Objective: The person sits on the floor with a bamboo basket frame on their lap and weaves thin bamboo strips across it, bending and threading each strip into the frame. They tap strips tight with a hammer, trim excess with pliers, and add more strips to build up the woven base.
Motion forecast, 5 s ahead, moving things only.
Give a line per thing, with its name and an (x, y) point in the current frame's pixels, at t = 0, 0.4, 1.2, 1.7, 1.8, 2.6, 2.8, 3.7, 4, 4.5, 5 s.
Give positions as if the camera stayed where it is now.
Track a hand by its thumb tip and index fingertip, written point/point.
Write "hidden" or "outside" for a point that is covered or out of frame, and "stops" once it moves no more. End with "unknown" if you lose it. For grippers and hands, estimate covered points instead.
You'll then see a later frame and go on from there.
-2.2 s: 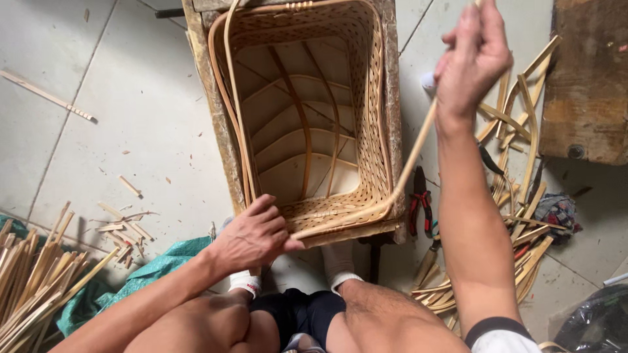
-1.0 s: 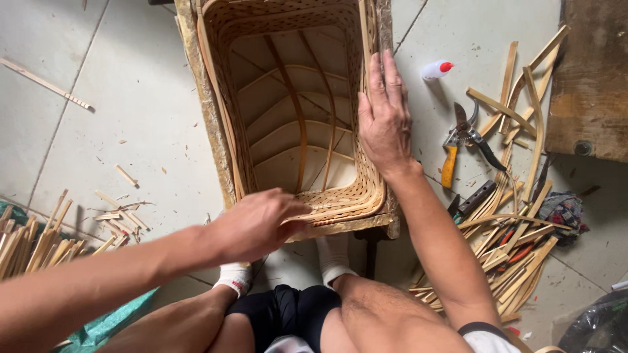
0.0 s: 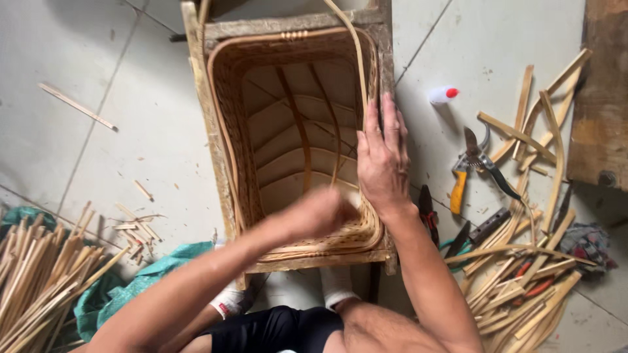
left hand: (355, 214)/(363, 216) (308, 10)/(309, 9) (313, 56)/(311, 56) (332, 48)/outside (319, 44)/outside (344, 51)/(331, 0) (341, 51)/(331, 3) (253, 101)/(264, 56) (241, 107)/(251, 56) (235, 113)/(227, 59) (254, 95)/(211, 66)
right hand: (359, 135)/(369, 101) (357, 139)/(368, 103) (368, 68)/(395, 54) (363, 75)/(382, 67) (362, 73)/(386, 66) (367, 63)/(395, 50) (354, 59)/(399, 4) (354, 28)/(340, 28) (357, 30)/(343, 24) (276, 5)/outside (285, 44)/(287, 43)

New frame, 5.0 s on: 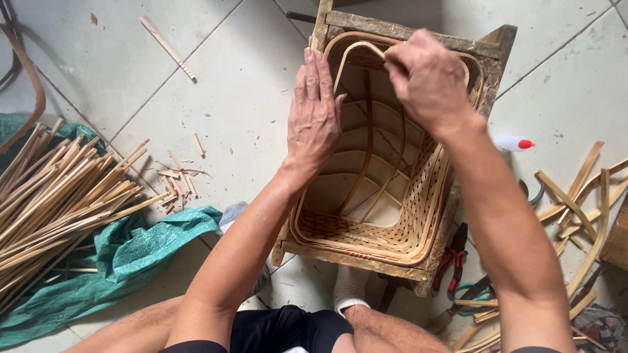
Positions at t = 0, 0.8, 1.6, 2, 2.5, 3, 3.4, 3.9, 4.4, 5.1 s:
long bamboo rim strip: (355, 250) (356, 250) (380, 255) (358, 254) (354, 257) (354, 261) (354, 261) (354, 261) (354, 261) (347, 260)
left hand: (339, 96)/(316, 58) (335, 56)/(307, 24) (339, 54)/(313, 24) (334, 62)/(316, 36) (350, 63)/(354, 20) (378, 90)/(402, 65) (395, 94)/(390, 83) (398, 94)/(402, 86) (403, 96)/(402, 85) (401, 95)/(393, 86)
right hand: (390, 59)/(391, 59) (389, 47)/(387, 55) (310, 258)/(310, 229) (432, 79)/(447, 57) (416, 72)/(415, 65) (428, 98)/(418, 96) (415, 73)/(412, 86) (419, 84)/(423, 81) (421, 83)/(422, 82) (481, 85)/(467, 79)

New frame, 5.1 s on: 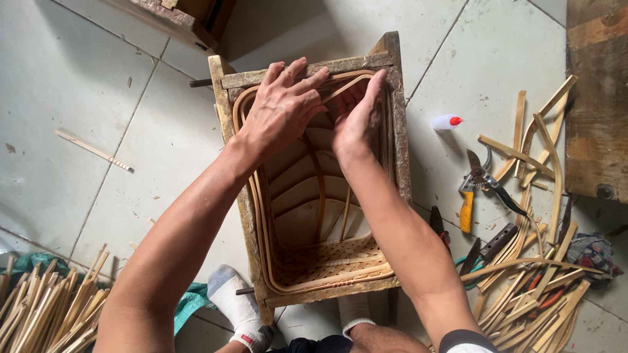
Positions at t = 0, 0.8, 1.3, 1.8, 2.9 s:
left hand: (322, 109)/(313, 103) (319, 96)/(322, 82) (316, 109)/(309, 107) (324, 106)/(323, 96) (317, 95)/(336, 87)
right hand: (387, 76)/(379, 71) (330, 82)/(326, 76) (339, 89)/(334, 82) (338, 88)/(336, 85) (268, 136)/(275, 141)

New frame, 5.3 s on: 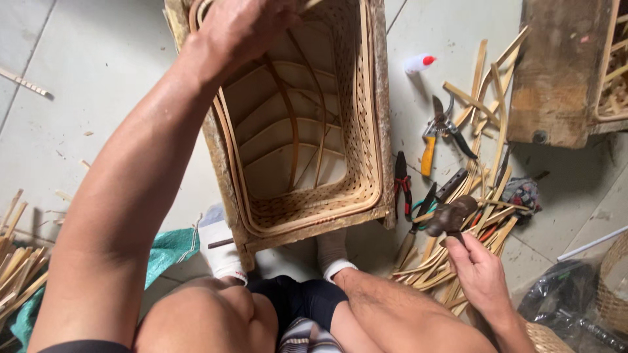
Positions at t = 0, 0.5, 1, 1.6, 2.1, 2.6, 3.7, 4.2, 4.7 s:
long bamboo rim strip: (314, 216) (315, 220) (299, 221) (341, 207) (314, 218) hidden (322, 221) stops
ball-peen hammer: (459, 238) (471, 217) (340, 200) (313, 218) (399, 258) (368, 240) (445, 210) (381, 69) (393, 36)
left hand: (293, 21)/(291, 7) (293, 7)/(285, 24) (294, 16)/(291, 16) (286, 15)/(288, 20) (271, 12)/(273, 20) unknown
right hand: (452, 244)/(447, 242) (389, 194)/(395, 185) (344, 210)/(335, 190) (307, 229)/(304, 200) (392, 255)/(397, 226) (375, 251)/(374, 226) (442, 199)/(427, 205) (361, 24)/outside outside

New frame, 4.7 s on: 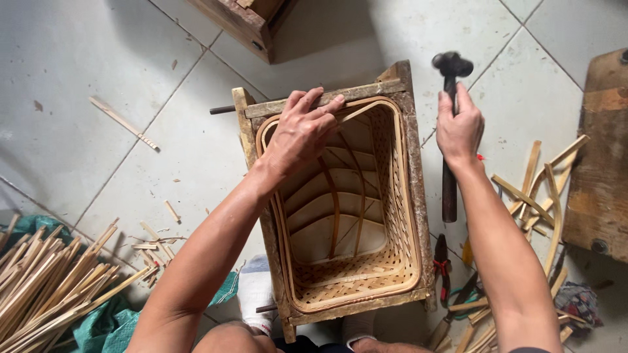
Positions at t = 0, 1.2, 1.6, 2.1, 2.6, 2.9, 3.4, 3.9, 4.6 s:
woven basket in wooden frame: (341, 204) (341, 204) (349, 204) (348, 212) (351, 205) (347, 207) (350, 214) (353, 204) (349, 201)
long bamboo rim strip: (358, 296) (347, 304) (340, 304) (335, 304) (321, 310) (326, 308) (346, 300) (345, 304) (354, 297)
ball-peen hammer: (450, 132) (422, 152) stops
curved pale bamboo strip: (557, 218) (557, 218) (557, 218) (557, 218) (557, 218) (557, 218) (545, 212) (536, 208) (417, 217)
thin bamboo brace strip: (362, 191) (362, 191) (366, 189) (351, 153) (349, 153) (348, 150) (367, 198) (358, 191) (363, 187)
left hand: (335, 125)/(328, 122) (333, 133)/(327, 127) (325, 131)/(321, 127) (329, 124)/(324, 99) (328, 126)/(334, 105) (333, 121)/(334, 102) (317, 117)/(319, 92) (301, 119)/(311, 100) (318, 112)/(327, 102)
right hand: (444, 91)/(446, 86) (268, 200)/(268, 193) (268, 202)/(261, 194) (402, 169)/(378, 155) (400, 180)/(379, 160) (400, 177)/(381, 160) (508, 154)/(503, 143) (535, 187)/(543, 182) (433, 126)/(416, 121)

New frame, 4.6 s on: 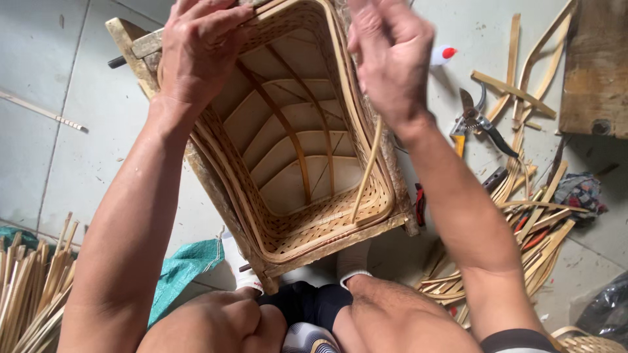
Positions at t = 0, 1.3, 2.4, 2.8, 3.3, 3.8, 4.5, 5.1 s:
woven basket in wooden frame: (280, 127) (284, 134) (239, 146) (193, 157) (240, 157) (260, 142) (266, 136) (268, 122)
long bamboo rim strip: (332, 235) (331, 232) (328, 214) (311, 158) (334, 138) (356, 184) (346, 126) (341, 128)
ball-peen hammer: (384, 59) (384, 59) (384, 59) (384, 59) (390, 66) (308, 169) (203, 244) (164, 194)
curved pale bamboo strip: (378, 132) (351, 134) (259, 104) (193, 105) (217, 102) (239, 87) (247, 82) (245, 78)
thin bamboo brace strip: (321, 116) (321, 129) (406, 155) (402, 146) stops
left hand: (241, 32)/(246, 14) (244, 40)/(274, 7) (132, 119)/(104, 126) (105, 201)/(87, 224) (144, 193)/(125, 202) (163, 193)/(137, 191) (169, 194)/(133, 181) (180, 182)/(145, 173)
right hand: (366, 1)/(347, 3) (288, 57)/(282, 33) (405, 177)/(410, 162) (434, 135)/(443, 123) (367, 33)/(380, 15) (320, 119)/(303, 138) (181, 181)/(179, 205) (151, 169)/(151, 148)

